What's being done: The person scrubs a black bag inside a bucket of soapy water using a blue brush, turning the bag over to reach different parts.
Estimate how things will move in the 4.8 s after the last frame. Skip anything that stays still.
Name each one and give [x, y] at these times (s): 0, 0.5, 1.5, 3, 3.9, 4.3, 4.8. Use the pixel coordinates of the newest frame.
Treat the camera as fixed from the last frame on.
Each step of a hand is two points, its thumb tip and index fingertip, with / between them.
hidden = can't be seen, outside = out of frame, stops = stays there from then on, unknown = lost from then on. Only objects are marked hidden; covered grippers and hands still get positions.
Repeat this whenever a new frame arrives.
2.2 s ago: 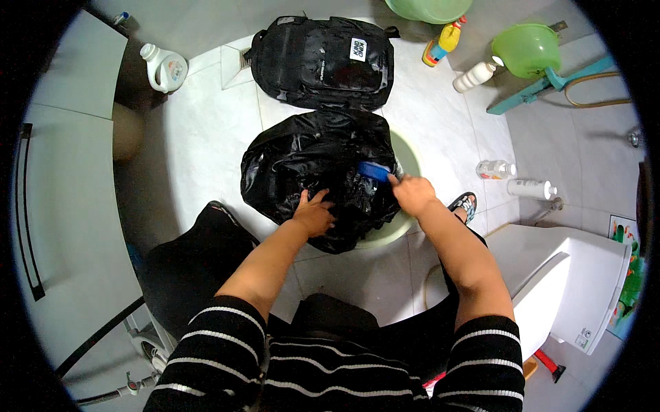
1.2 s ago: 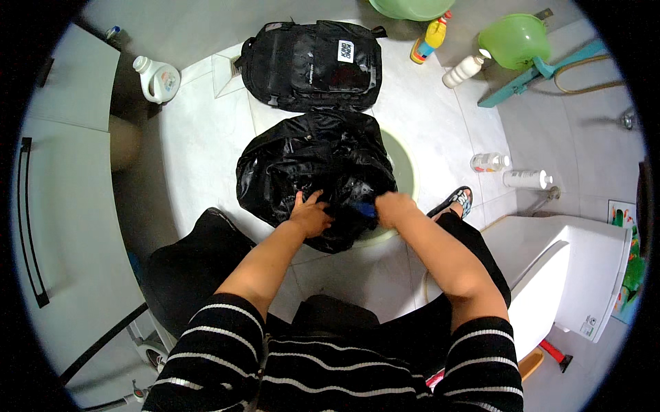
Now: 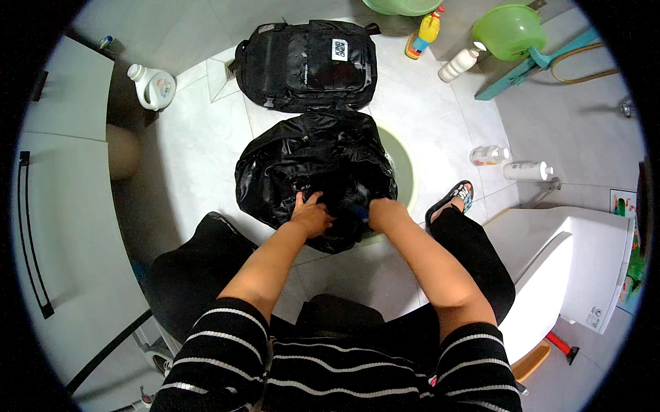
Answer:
blue scrub brush: [361, 213] [352, 182] [344, 215] [337, 202] [366, 197] [374, 195] [363, 210]
left hand: [328, 224]/[330, 220] [329, 224]/[332, 218] [319, 180]/[288, 173] [312, 202]/[290, 178] [312, 200]/[310, 187] [313, 202]/[311, 193] [313, 201]/[314, 183]
right hand: [376, 209]/[376, 209] [362, 197]/[364, 196] [359, 225]/[361, 221] [343, 219]/[346, 215] [368, 211]/[370, 210] [380, 214]/[381, 213] [379, 211]/[380, 211]

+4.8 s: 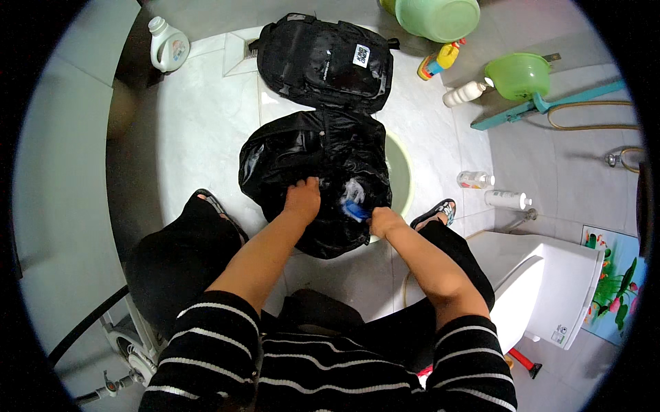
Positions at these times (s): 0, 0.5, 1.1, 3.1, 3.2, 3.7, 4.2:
blue scrub brush: [357, 211] [350, 199] [372, 195] [346, 167] [374, 153] [363, 157] [349, 172]
left hand: [311, 195]/[313, 178] [310, 195]/[314, 177] [313, 193]/[317, 177] [322, 191]/[313, 173] [324, 183]/[310, 165] [320, 154]/[317, 132] [325, 166]/[326, 134]
right hand: [373, 214]/[372, 215] [374, 210]/[374, 209] [376, 211]/[379, 211] [366, 204]/[361, 181] [382, 180]/[380, 161] [386, 195]/[377, 173] [382, 201]/[367, 180]

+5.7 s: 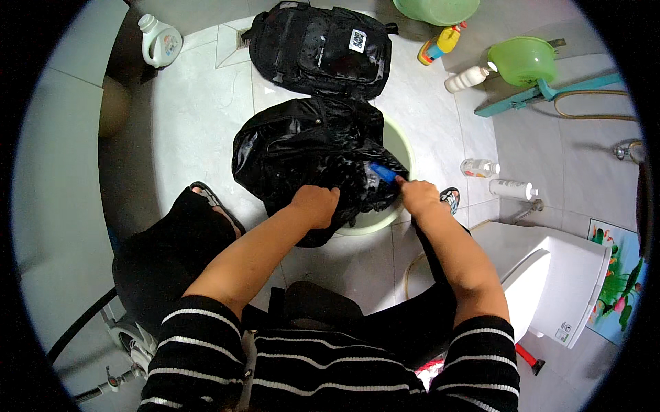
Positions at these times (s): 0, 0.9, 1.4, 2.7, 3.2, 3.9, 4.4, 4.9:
blue scrub brush: [385, 173] [396, 166] [368, 175] [363, 174] [383, 173] [377, 181] [361, 192] [370, 173]
left hand: [326, 212]/[324, 207] [346, 170]/[334, 178] [347, 181]/[343, 172] [338, 208]/[332, 207] [337, 165]/[360, 144] [326, 201]/[328, 182] [338, 213]/[333, 180] [335, 216]/[322, 185]
right hand: [399, 187]/[404, 192] [409, 179]/[408, 173] [384, 185]/[382, 180] [381, 196]/[381, 193] [395, 192]/[396, 193] [392, 193]/[393, 195] [388, 199]/[388, 198] [390, 194]/[390, 194]

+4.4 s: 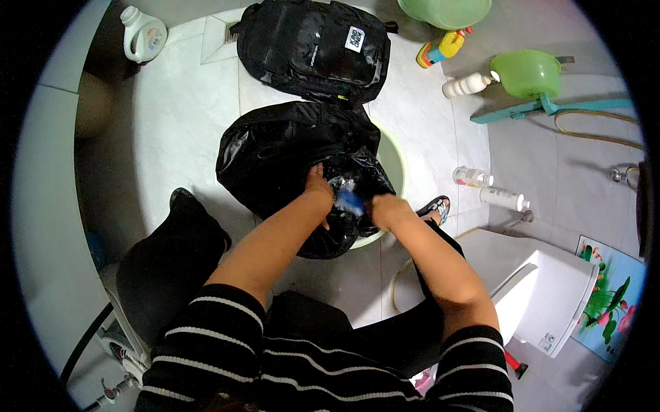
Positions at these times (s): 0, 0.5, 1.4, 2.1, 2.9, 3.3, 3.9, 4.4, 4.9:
wet black bag: [304, 170] [302, 171] [309, 173] [307, 174] [307, 175] [310, 169] [348, 189] [309, 170] [314, 173]
blue scrub brush: [353, 203] [362, 182] [370, 193] [332, 214] [347, 206] [320, 221] [414, 159] [379, 196] [380, 181]
left hand: [328, 224]/[324, 188] [325, 228]/[312, 193] [356, 155]/[339, 159] [351, 163]/[350, 143] [256, 168]/[261, 160] [309, 176]/[256, 176] [356, 141]/[357, 122] [255, 185]/[244, 173] [306, 180]/[319, 151]
right hand: [380, 211]/[380, 209] [382, 205]/[382, 204] [383, 222]/[380, 218] [344, 226]/[338, 221] [362, 217]/[353, 212] [337, 236]/[326, 222] [419, 184]/[414, 172] [388, 212]/[385, 205] [391, 196]/[389, 198]

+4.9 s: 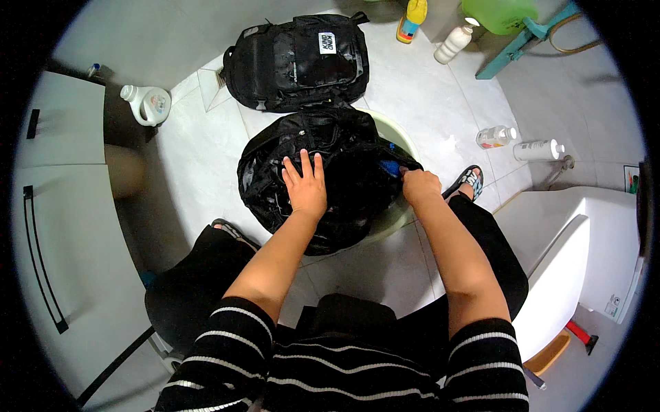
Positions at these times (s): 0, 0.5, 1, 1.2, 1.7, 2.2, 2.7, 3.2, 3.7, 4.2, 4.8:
blue scrub brush: [393, 168] [370, 178] [367, 180] [380, 205] [360, 178] [380, 177] [408, 189] [375, 197] [367, 177] [334, 188] [361, 182]
left hand: [318, 185]/[319, 155] [347, 221]/[352, 191] [351, 248]/[346, 227] [348, 242]/[350, 236] [343, 220]/[341, 220] [350, 223]/[349, 220] [352, 216]/[351, 213] [350, 212]/[348, 209] [352, 212]/[350, 210] [330, 212]/[329, 204] [323, 222]/[320, 210]
right hand: [406, 180]/[407, 182] [387, 189]/[387, 190] [388, 196]/[387, 194] [398, 202]/[398, 202] [391, 185]/[392, 183] [402, 195]/[403, 192] [431, 200]/[422, 185] [400, 203]/[397, 199] [385, 192]/[384, 189] [360, 207]/[357, 201] [359, 200]/[360, 193]

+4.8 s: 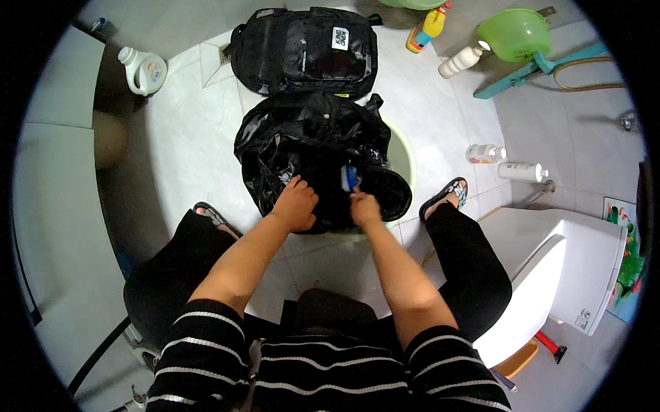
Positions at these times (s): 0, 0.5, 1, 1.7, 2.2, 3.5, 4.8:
blue scrub brush: [351, 179] [349, 179] [350, 179] [359, 212] [364, 196] [329, 185] [353, 202]
left hand: [312, 216]/[310, 203] [310, 216]/[312, 202] [310, 215]/[313, 200] [313, 214]/[315, 201] [313, 215]/[314, 200] [314, 215]/[316, 200] [307, 240]/[306, 218]
right hand: [347, 197]/[348, 190] [350, 190]/[349, 188] [359, 197]/[359, 189] [370, 221]/[370, 219] [382, 216]/[383, 214] [352, 202]/[349, 195] [358, 214]/[358, 209]

